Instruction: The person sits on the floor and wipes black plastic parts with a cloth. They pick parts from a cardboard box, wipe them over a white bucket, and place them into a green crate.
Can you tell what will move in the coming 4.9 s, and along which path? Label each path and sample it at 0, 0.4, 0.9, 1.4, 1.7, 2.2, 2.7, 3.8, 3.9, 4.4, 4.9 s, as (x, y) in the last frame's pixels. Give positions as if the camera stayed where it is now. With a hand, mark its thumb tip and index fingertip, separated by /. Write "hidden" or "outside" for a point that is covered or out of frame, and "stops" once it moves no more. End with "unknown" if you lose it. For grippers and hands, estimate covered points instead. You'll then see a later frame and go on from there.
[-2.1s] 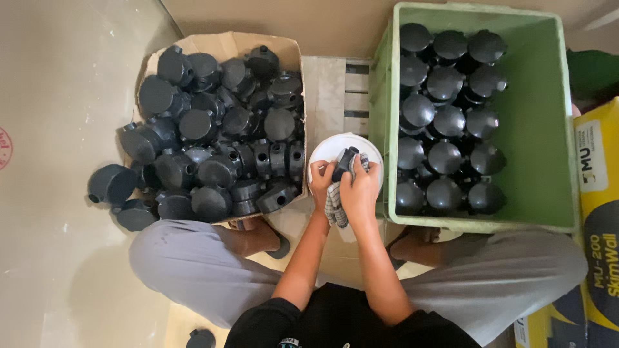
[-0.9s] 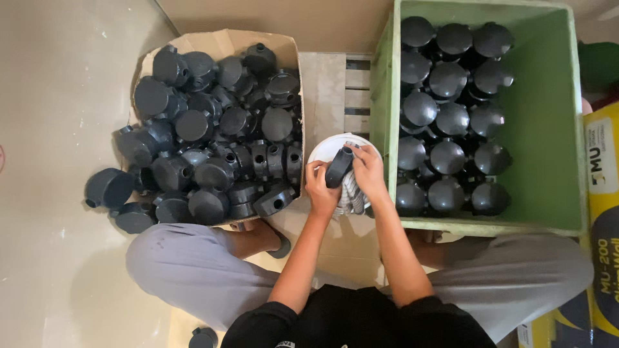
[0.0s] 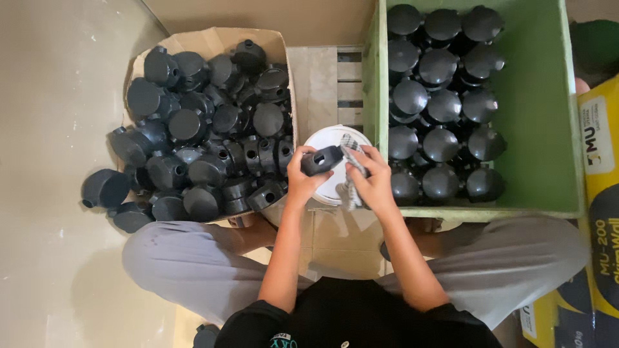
grey checkered cloth: (354, 177) (342, 168) (345, 156) (345, 156) (347, 156) (349, 157) (349, 159) (336, 194) (341, 194) (352, 199) (358, 202)
right hand: (349, 165)/(348, 151) (342, 173)/(331, 157) (346, 164)/(334, 146) (344, 161)/(332, 144) (349, 161)/(336, 148) (351, 164)/(338, 151) (352, 169)/(340, 154) (342, 165)/(339, 156) (339, 165)/(334, 159) (346, 168)/(342, 164) (348, 169)/(346, 163)

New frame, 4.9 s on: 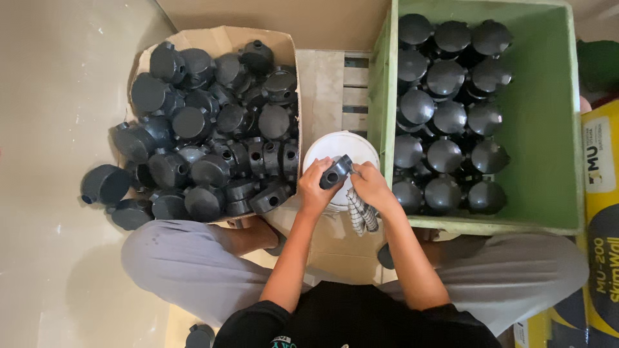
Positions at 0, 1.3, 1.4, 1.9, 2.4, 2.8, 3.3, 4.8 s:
black round plastic junction box: (336, 172) (332, 172) (332, 172) (331, 173) (319, 156) (330, 165) (329, 173) (330, 170)
grey checkered cloth: (361, 209) (349, 199) (348, 202) (343, 205) (374, 207) (365, 206) (349, 181) (353, 162)
left hand: (348, 177)/(334, 165) (345, 177)/(329, 165) (345, 177)/(328, 164) (342, 178)/(326, 167) (330, 165)/(308, 157) (335, 179)/(316, 164) (329, 186)/(322, 166) (339, 180)/(326, 167)
right hand: (352, 175)/(349, 169) (351, 173)/(346, 157) (353, 176)/(348, 159) (349, 181)/(346, 161) (379, 183)/(374, 159) (374, 181)/(378, 167) (349, 182)/(342, 164) (355, 171)/(346, 159)

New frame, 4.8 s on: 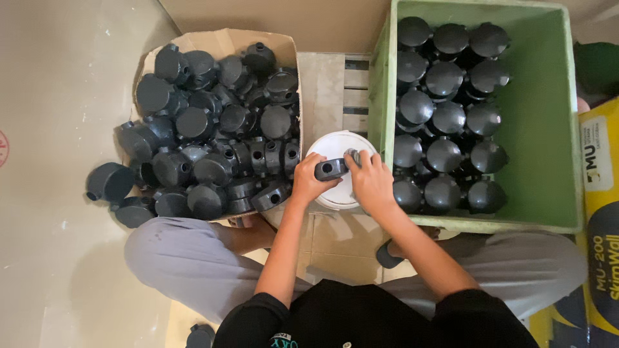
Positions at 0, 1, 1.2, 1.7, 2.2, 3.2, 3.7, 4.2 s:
black round plastic junction box: (331, 169) (330, 168) (330, 167) (331, 168) (331, 169) (329, 156) (333, 156) (334, 156)
left hand: (340, 179)/(327, 165) (341, 178)/(325, 165) (340, 179)/(324, 165) (341, 177)/(325, 165) (342, 178)/(325, 167) (341, 167)/(325, 154) (344, 167)/(330, 152) (344, 166)/(332, 152)
right hand: (356, 169)/(347, 158) (358, 182)/(348, 162) (353, 171)/(344, 152) (354, 171)/(344, 155) (357, 175)/(344, 155) (354, 166)/(346, 145) (356, 177)/(351, 152) (358, 175)/(352, 151)

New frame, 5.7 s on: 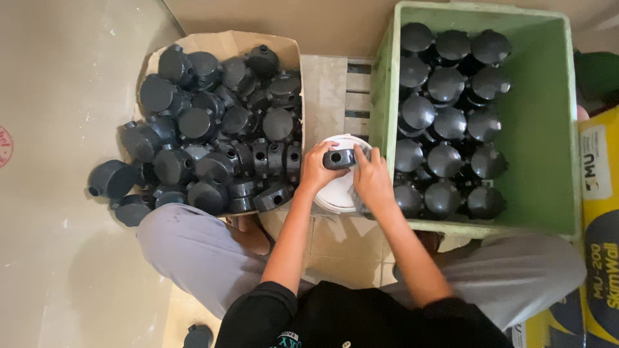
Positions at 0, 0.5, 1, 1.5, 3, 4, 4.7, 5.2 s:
grey checkered cloth: (365, 160) (360, 185) (363, 185) (353, 188) (342, 195) (362, 207) (345, 165) (340, 163)
right hand: (359, 169)/(354, 148) (361, 157)/(354, 141) (361, 156)/(353, 147) (361, 165)/(360, 162) (353, 171)/(357, 159) (367, 191)/(380, 171) (338, 183)/(332, 170) (336, 179)/(330, 165)

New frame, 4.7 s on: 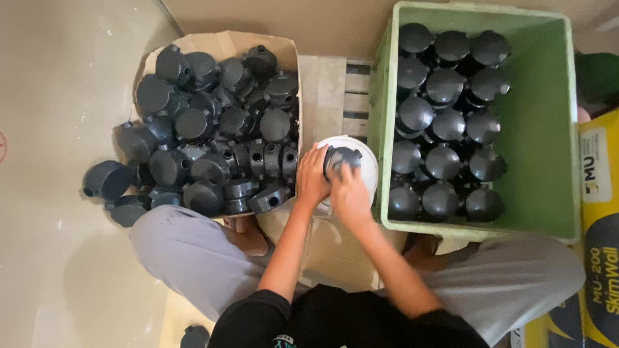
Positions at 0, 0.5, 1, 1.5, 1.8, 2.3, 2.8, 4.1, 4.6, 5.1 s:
black round plastic junction box: (341, 163) (341, 163) (341, 163) (339, 162) (339, 164) (340, 165) (337, 163) (332, 173) stops
grey checkered cloth: (340, 167) (334, 165) (337, 162) (338, 156) (353, 155) (353, 160) (346, 212) (346, 171) (346, 172) (336, 180)
left hand: (336, 173)/(328, 145) (334, 174)/(328, 146) (340, 177)/(327, 146) (339, 176)/(327, 146) (340, 180)/(329, 146) (340, 180)/(329, 146) (339, 173)/(322, 147) (336, 197)/(322, 155) stops
right hand: (334, 185)/(328, 172) (332, 181)/(326, 167) (341, 184)/(332, 169) (340, 177)/(332, 161) (353, 172)/(348, 156) (350, 182)/(346, 162) (347, 199)/(332, 185) (350, 173)/(350, 159) (358, 179)/(349, 170) (350, 192)/(338, 181)

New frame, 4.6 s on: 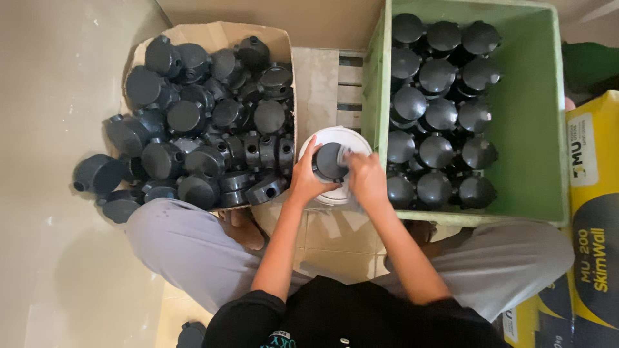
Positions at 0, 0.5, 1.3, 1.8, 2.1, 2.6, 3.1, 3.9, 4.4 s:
black round plastic junction box: (331, 161) (333, 160) (334, 160) (321, 150) (322, 149) (331, 139) (333, 139) (328, 140) (330, 148)
grey checkered cloth: (344, 159) (334, 168) (326, 161) (343, 177) (340, 199) stops
left hand: (339, 186)/(315, 135) (336, 185)/(317, 136) (334, 181)/(316, 137) (333, 165)/(301, 135) (305, 132)/(320, 150) (308, 132)/(314, 138) (312, 141)/(315, 136) (301, 141)/(318, 134) (302, 137)/(318, 135)
right hand: (354, 168)/(346, 159) (347, 181)/(334, 171) (331, 172)/(320, 159) (345, 174)/(351, 158) (331, 164)/(356, 130) (347, 145)/(354, 128) (346, 147)/(352, 135) (330, 160)/(341, 139) (342, 152)/(348, 135)

